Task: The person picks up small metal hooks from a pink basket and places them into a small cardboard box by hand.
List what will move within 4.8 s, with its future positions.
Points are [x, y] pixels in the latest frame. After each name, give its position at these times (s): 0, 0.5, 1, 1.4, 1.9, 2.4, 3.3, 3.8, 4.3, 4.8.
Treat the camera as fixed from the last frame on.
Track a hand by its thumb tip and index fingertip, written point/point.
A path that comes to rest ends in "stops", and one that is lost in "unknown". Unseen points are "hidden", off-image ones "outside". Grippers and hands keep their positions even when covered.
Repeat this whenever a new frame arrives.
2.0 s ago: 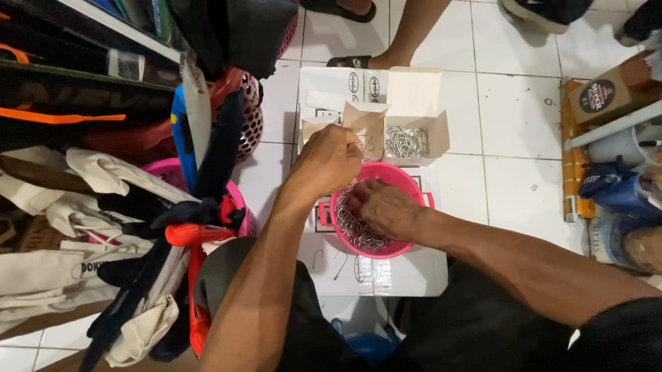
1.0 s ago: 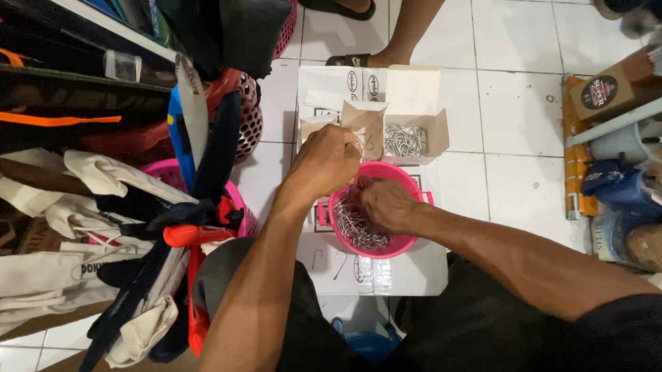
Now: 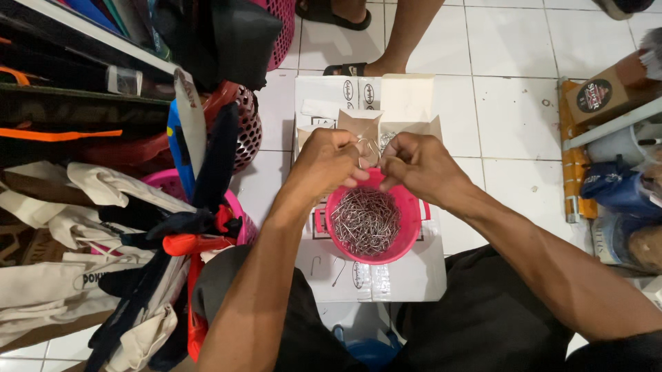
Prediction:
small bunch of metal hooks: [364, 148] [363, 147] [360, 147] [362, 148] [358, 141] [359, 144] [355, 144] [362, 163] [368, 170] [367, 172]
small metal hook: [378, 162] [373, 154] [372, 149] [371, 149] [420, 134] hidden hidden hidden hidden hidden
left hand: [360, 147]/[368, 153] [360, 147]/[370, 152] [357, 148]/[367, 151] [360, 153]/[371, 155] [352, 148]/[367, 152] [352, 150]/[366, 157] [349, 149]/[363, 155] [358, 166]/[370, 178] [369, 177]/[374, 189] [366, 174]/[372, 189]
right hand: [383, 164]/[381, 165] [376, 163]/[375, 165] [371, 165]/[369, 168] [372, 168]/[369, 167] [427, 134]/[429, 136] [428, 140]/[438, 139] [376, 221]/[392, 234] [393, 175]/[382, 179] [389, 168]/[388, 175] [386, 164]/[385, 171]

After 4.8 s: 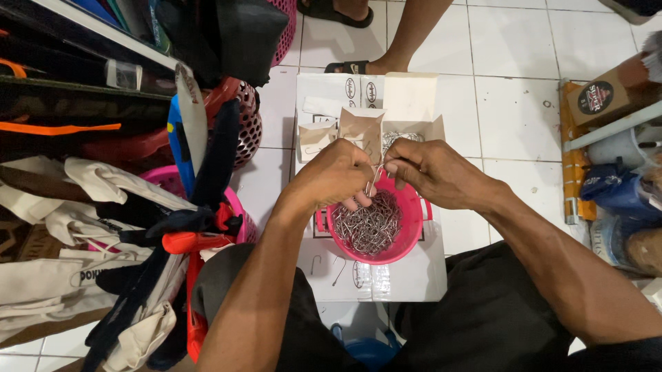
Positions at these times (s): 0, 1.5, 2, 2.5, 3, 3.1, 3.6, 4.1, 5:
small bunch of metal hooks: [371, 172] [360, 146] [360, 148] [361, 150] [366, 165] [366, 166] [371, 170] [365, 162] [362, 151]
small metal hook: hidden hidden hidden hidden [376, 165] [377, 165] [379, 165] [402, 148] hidden
left hand: [370, 174]/[375, 189] [350, 146]/[364, 159] [351, 150]/[365, 161] [353, 152]/[364, 160] [362, 165]/[371, 178] [363, 166]/[371, 180] [369, 168]/[376, 182] [362, 162]/[371, 171] [356, 155]/[365, 172]
right hand: [390, 164]/[389, 171] [370, 239]/[384, 244] [373, 211]/[373, 210] [384, 200]/[382, 198] [390, 166]/[384, 168] [392, 164]/[386, 167] [389, 163]/[384, 166] [407, 144]/[400, 143] [411, 143]/[404, 137]

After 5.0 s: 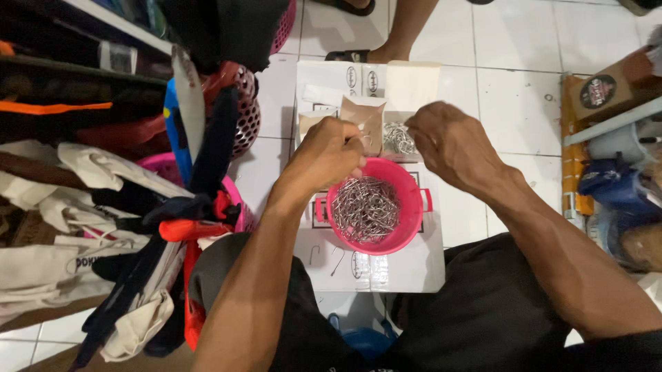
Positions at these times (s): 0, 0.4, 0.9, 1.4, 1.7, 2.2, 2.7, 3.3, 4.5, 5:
small bunch of metal hooks: [364, 139] [360, 137] [361, 134] [364, 141] [359, 139] [352, 133] [352, 132] [353, 136] [366, 148] [356, 136]
left hand: [358, 144]/[367, 162] [351, 139]/[364, 152] [352, 138]/[364, 148] [355, 150]/[365, 165] [351, 144]/[363, 156] [340, 132]/[354, 142] [337, 129]/[351, 137] [345, 142]/[356, 157] [363, 148]/[374, 159] [346, 136]/[358, 139]
right hand: [414, 133]/[407, 126] [367, 219]/[360, 215] [378, 203]/[373, 203] [394, 148]/[389, 148] [398, 208]/[379, 203] [374, 200]/[355, 192] [374, 193]/[352, 180] [383, 196]/[362, 185] [430, 121]/[420, 111] [426, 153]/[417, 148]

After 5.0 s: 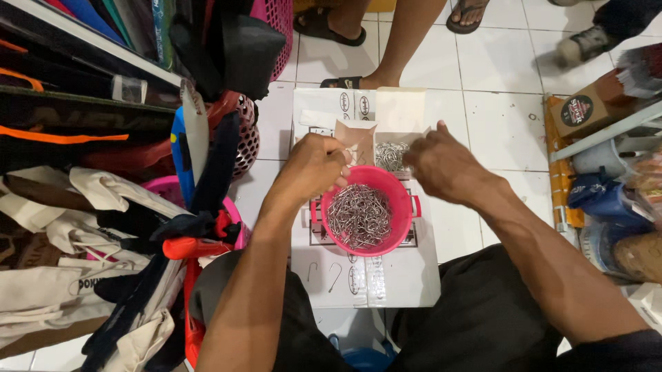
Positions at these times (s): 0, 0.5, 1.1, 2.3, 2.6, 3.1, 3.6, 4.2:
small bunch of metal hooks: [349, 156] [344, 152] [343, 153] [333, 147] [337, 150] [342, 152] [346, 156] [348, 157]
left hand: [339, 156]/[350, 159] [334, 150]/[347, 160] [334, 153]/[344, 169] [322, 151]/[330, 164] [326, 155]/[332, 170] [334, 159]/[339, 173] [339, 162]/[349, 174] [343, 162]/[353, 177]
right hand: [415, 171]/[408, 166] [409, 180]/[409, 178] [401, 171]/[396, 170] [405, 162]/[400, 153] [365, 218]/[355, 213] [365, 223]/[363, 225] [371, 220]/[384, 226] [379, 202]/[378, 213]

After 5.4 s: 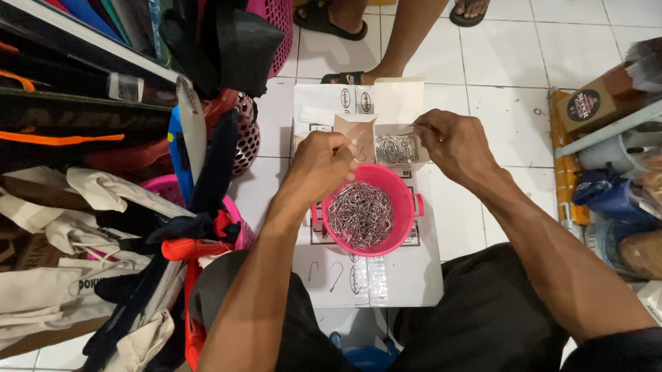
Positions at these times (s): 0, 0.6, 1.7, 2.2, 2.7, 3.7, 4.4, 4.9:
small bunch of metal hooks: [354, 150] [338, 133] [354, 152] [365, 160] [367, 164] [355, 150] stops
small metal hook: hidden hidden [371, 179] [372, 160] [375, 164] [411, 127] hidden hidden
left hand: [346, 151]/[359, 158] [331, 132]/[345, 136] [349, 152]/[360, 156] [359, 169]/[367, 168] [363, 169]/[372, 174] [350, 152]/[363, 157] stops
right hand: [424, 129]/[416, 125] [381, 183]/[371, 179] [385, 177]/[377, 164] [389, 161]/[378, 161] [386, 162]/[382, 165] [420, 130]/[412, 127] [378, 221]/[384, 225] [379, 192]/[374, 194]

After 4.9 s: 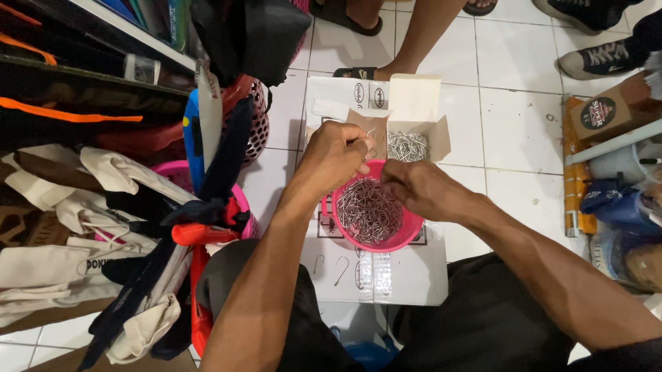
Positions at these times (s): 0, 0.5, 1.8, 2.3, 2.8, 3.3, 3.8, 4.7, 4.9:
small bunch of metal hooks: [369, 143] [374, 149] [378, 158] [380, 158] [374, 160] [375, 168] [381, 162] stops
small metal hook: hidden [387, 186] [388, 177] [386, 182] [387, 180] [391, 177] [394, 172] [397, 164] [398, 165]
left hand: [365, 144]/[376, 153] [370, 154]/[379, 164] [371, 169]/[378, 171] [376, 169]/[384, 171] [369, 169]/[376, 174] [371, 175]/[376, 176] [378, 169]/[384, 169] [377, 154]/[386, 156] [379, 159]/[388, 160]
right hand: [392, 189]/[386, 190] [395, 173]/[388, 178] [397, 169]/[397, 169] [398, 188]/[393, 181] [403, 174]/[397, 178] [407, 166]/[404, 174] [411, 160]/[405, 166] [413, 152]/[411, 161] [412, 153]/[410, 161]

